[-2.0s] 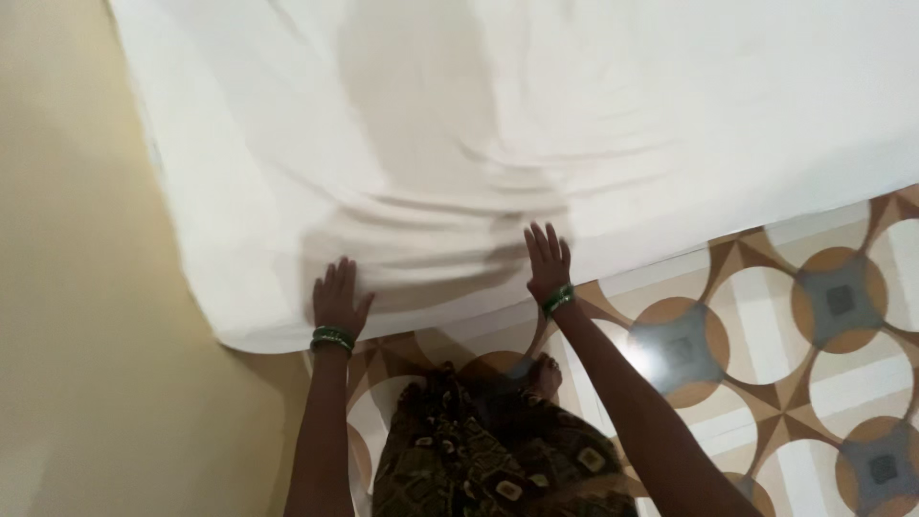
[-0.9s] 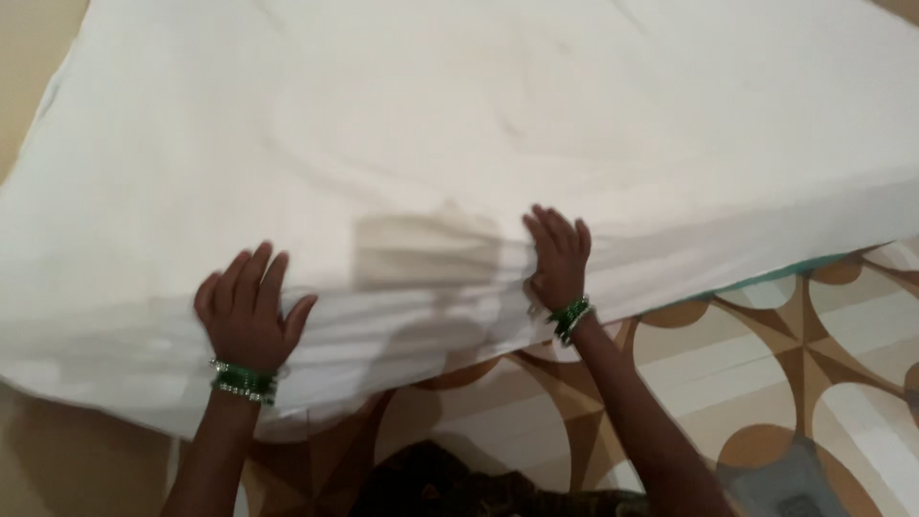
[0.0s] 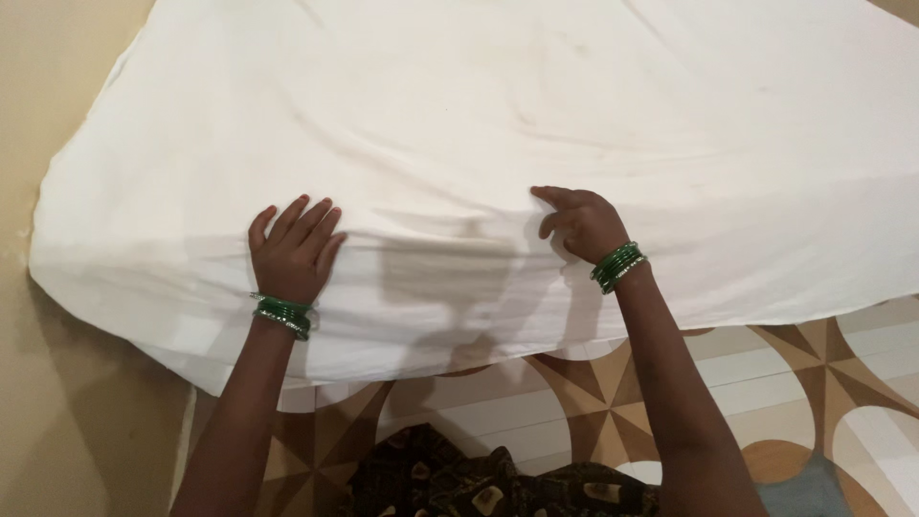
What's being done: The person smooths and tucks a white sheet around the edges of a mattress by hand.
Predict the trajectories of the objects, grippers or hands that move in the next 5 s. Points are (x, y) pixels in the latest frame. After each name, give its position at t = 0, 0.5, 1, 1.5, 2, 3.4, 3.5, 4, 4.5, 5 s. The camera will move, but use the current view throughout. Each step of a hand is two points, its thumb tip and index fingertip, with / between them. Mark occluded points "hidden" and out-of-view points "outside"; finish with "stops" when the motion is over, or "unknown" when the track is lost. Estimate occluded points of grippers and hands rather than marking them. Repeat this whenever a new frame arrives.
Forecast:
white bed sheet: (467, 180) (478, 185) (465, 188) (460, 188) (459, 189) (446, 169) (443, 171) (446, 172) (424, 180) (434, 184)
left hand: (344, 231)/(334, 212) (351, 233)/(346, 223) (313, 256)/(296, 227) (309, 236)/(300, 215) (295, 223)/(291, 219) (138, 254)/(95, 228) (120, 262)/(84, 241) (102, 267)/(103, 254) (62, 288)/(76, 281) (124, 300)/(131, 302)
right hand: (565, 232)/(549, 234) (577, 228)/(559, 234) (596, 214)/(578, 222) (583, 240)/(536, 226) (586, 243)/(538, 235) (595, 223)/(560, 193) (592, 221)/(560, 191) (590, 214)/(549, 181) (579, 205)/(542, 174) (591, 213)/(553, 181)

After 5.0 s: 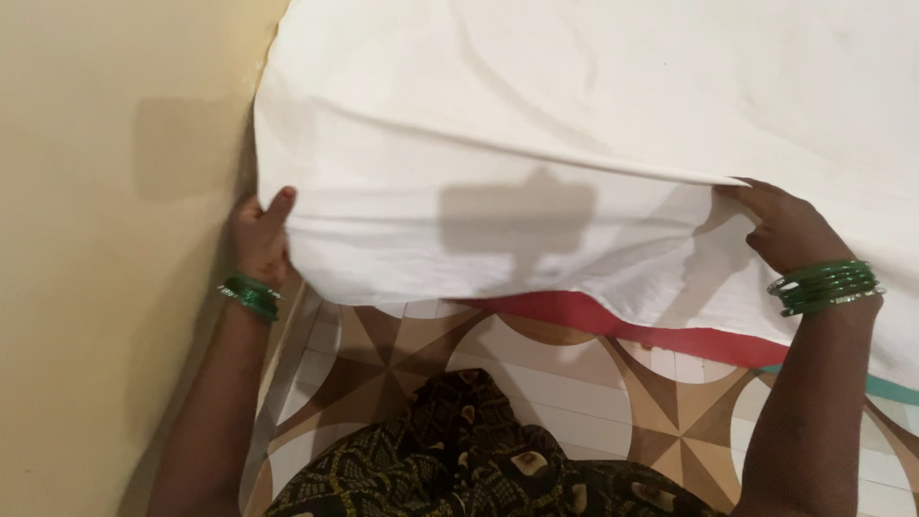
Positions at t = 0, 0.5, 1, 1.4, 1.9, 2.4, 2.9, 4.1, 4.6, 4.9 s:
white bed sheet: (596, 158) (606, 164) (573, 148) (560, 132) (552, 83) (532, 75) (530, 92) (574, 138) stops
left hand: (289, 191)/(290, 194) (290, 202)/(296, 186) (247, 156)/(245, 132) (230, 133)/(228, 106) (199, 89)/(189, 61) (203, 106)/(194, 85) (213, 166)/(220, 158) (250, 192)/(263, 188) (257, 183)/(271, 181) (259, 187)/(265, 185)
right hand: (760, 236)/(725, 189) (748, 245)/(698, 231) (448, 358)/(401, 371) (401, 132)/(358, 143) (338, 92)/(326, 40) (322, 111)/(310, 48) (320, 231)/(296, 174) (503, 281)/(485, 245) (513, 293)/(479, 245) (513, 293)/(480, 245)

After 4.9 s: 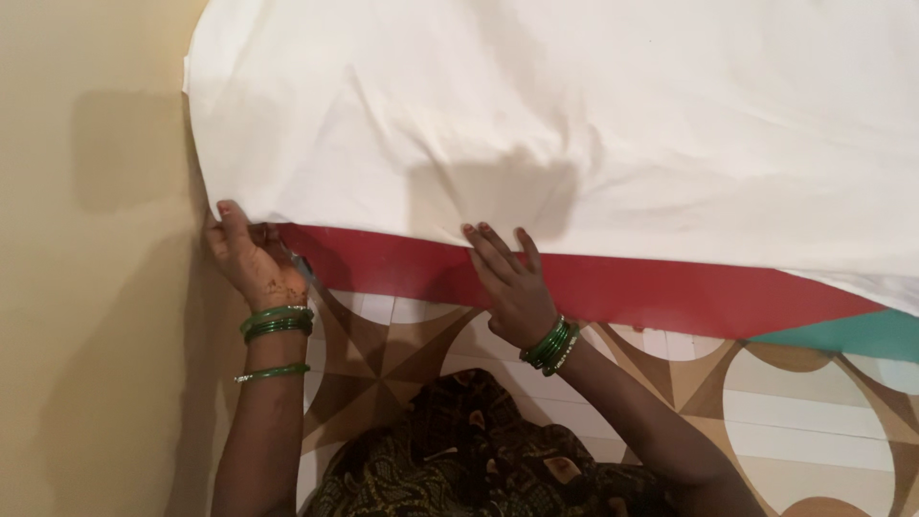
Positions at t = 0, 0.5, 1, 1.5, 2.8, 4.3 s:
white bed sheet: (553, 129) (556, 128) (556, 124) (571, 140) (669, 159) (731, 161)
left hand: (224, 205)/(230, 202) (212, 198)/(221, 187) (288, 239)/(254, 221) (569, 151)/(566, 103) (570, 248)/(589, 201) (869, 202)/(855, 202)
right hand: (506, 289)/(468, 244) (483, 279)/(454, 232) (473, 273)/(448, 267) (737, 216)/(731, 134) (865, 262)/outside (870, 212)/(839, 216)

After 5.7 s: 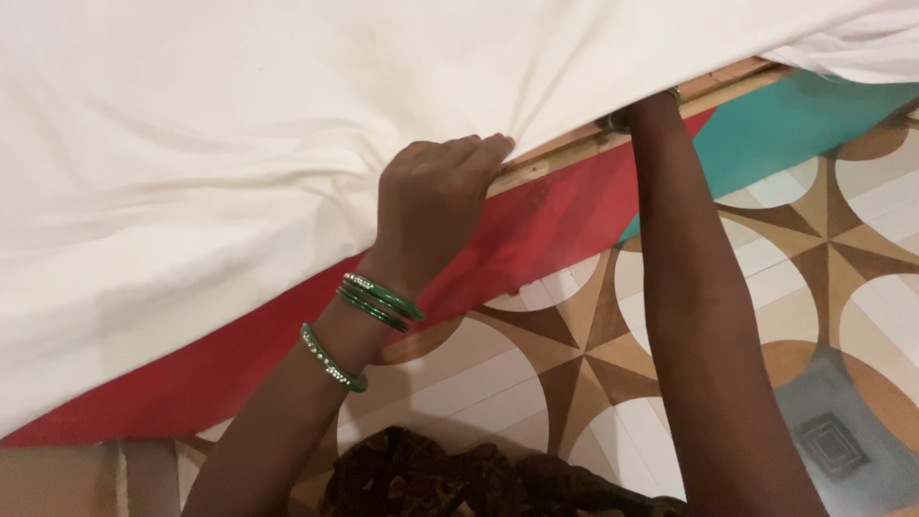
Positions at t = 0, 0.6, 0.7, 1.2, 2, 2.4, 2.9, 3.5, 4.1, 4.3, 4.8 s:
white bed sheet: (359, 115) (338, 120) (339, 122) (315, 147) (288, 168) (230, 183) (153, 205) (131, 215) (87, 222) (18, 274) (132, 239)
left hand: (496, 164)/(502, 149) (496, 214)/(497, 192) (497, 221)/(498, 190) (219, 346)/(186, 299) (11, 436)/(38, 397) outside outside outside outside outside (52, 343)/outside
right hand: (599, 47)/(600, 11) (626, 168)/(610, 138) (628, 178)/(610, 155) (608, 189)/(586, 183) (617, 209)/(600, 191) (608, 208)/(583, 216) (412, 255)/(338, 237) (274, 335)/(206, 338) (274, 314)/(153, 292) (213, 264)/(53, 191) (388, 255)/(327, 217)

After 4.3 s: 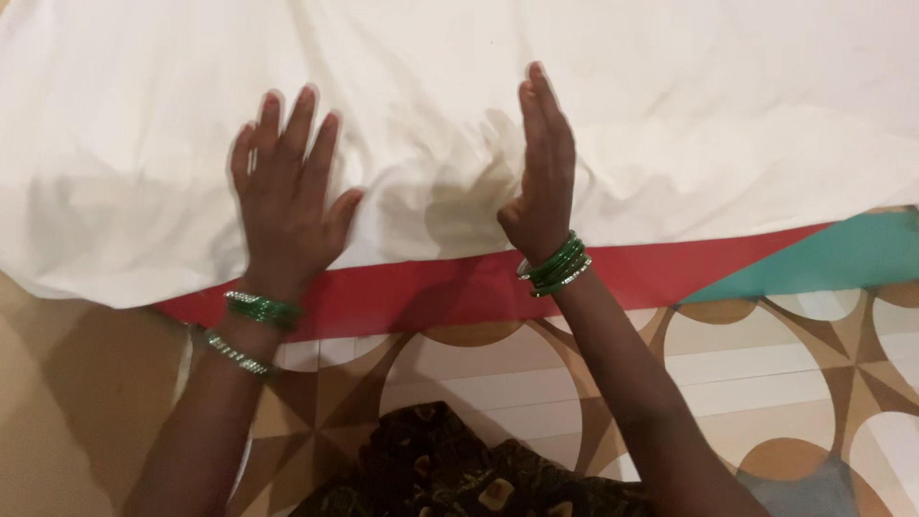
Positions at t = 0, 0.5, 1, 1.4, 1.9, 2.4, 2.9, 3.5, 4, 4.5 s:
white bed sheet: (445, 129) (444, 141) (467, 144) (474, 149) (475, 158) (463, 155) (465, 144) (457, 149) (464, 144) (471, 148)
left hand: (364, 185)/(333, 118) (385, 185)/(358, 134) (415, 238)/(424, 209) (424, 269)/(454, 250) (422, 254)/(432, 228) (419, 234)/(421, 222) (412, 260)/(429, 236) (390, 282)/(405, 267) (408, 164)/(387, 118) (412, 174)/(385, 138)
right hand: (515, 168)/(512, 90) (567, 218)/(553, 173) (565, 274)/(551, 228) (550, 263)/(528, 218) (547, 251)/(530, 217) (550, 259)/(531, 214) (530, 267)/(516, 220) (527, 297)/(497, 265) (509, 215)/(479, 155) (636, 206)/(637, 148)

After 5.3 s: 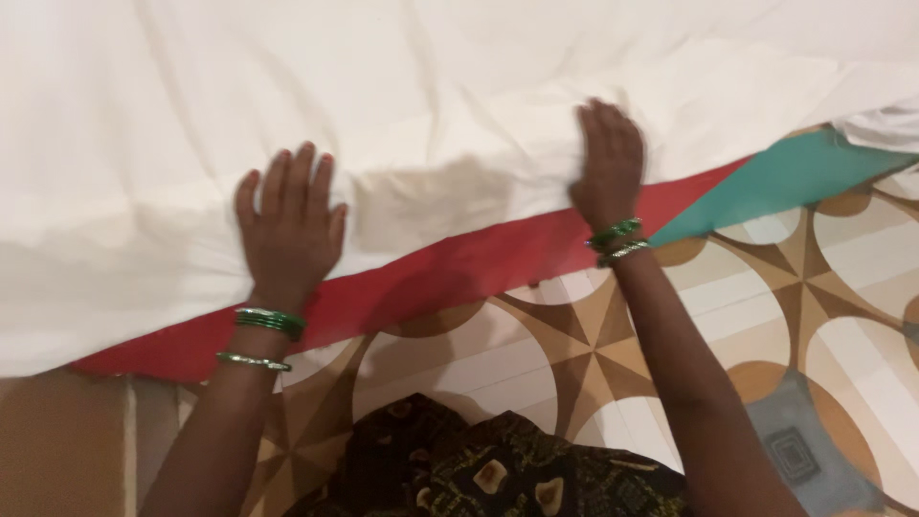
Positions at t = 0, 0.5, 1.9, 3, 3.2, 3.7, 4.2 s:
white bed sheet: (416, 122) (368, 135) (338, 139) (344, 133) (346, 139) (350, 138) (410, 128)
left hand: (342, 201)/(324, 157) (327, 209)/(296, 154) (5, 248)/outside (198, 304)/(122, 262) (274, 331)/(237, 292) (364, 251)/(357, 198) (433, 294)/(439, 238)
right hand: (597, 167)/(584, 108) (500, 177)/(481, 119) (457, 171)/(429, 114) (415, 245)/(366, 231) (424, 288)/(385, 271) (449, 224)/(426, 183) (493, 240)/(492, 206)

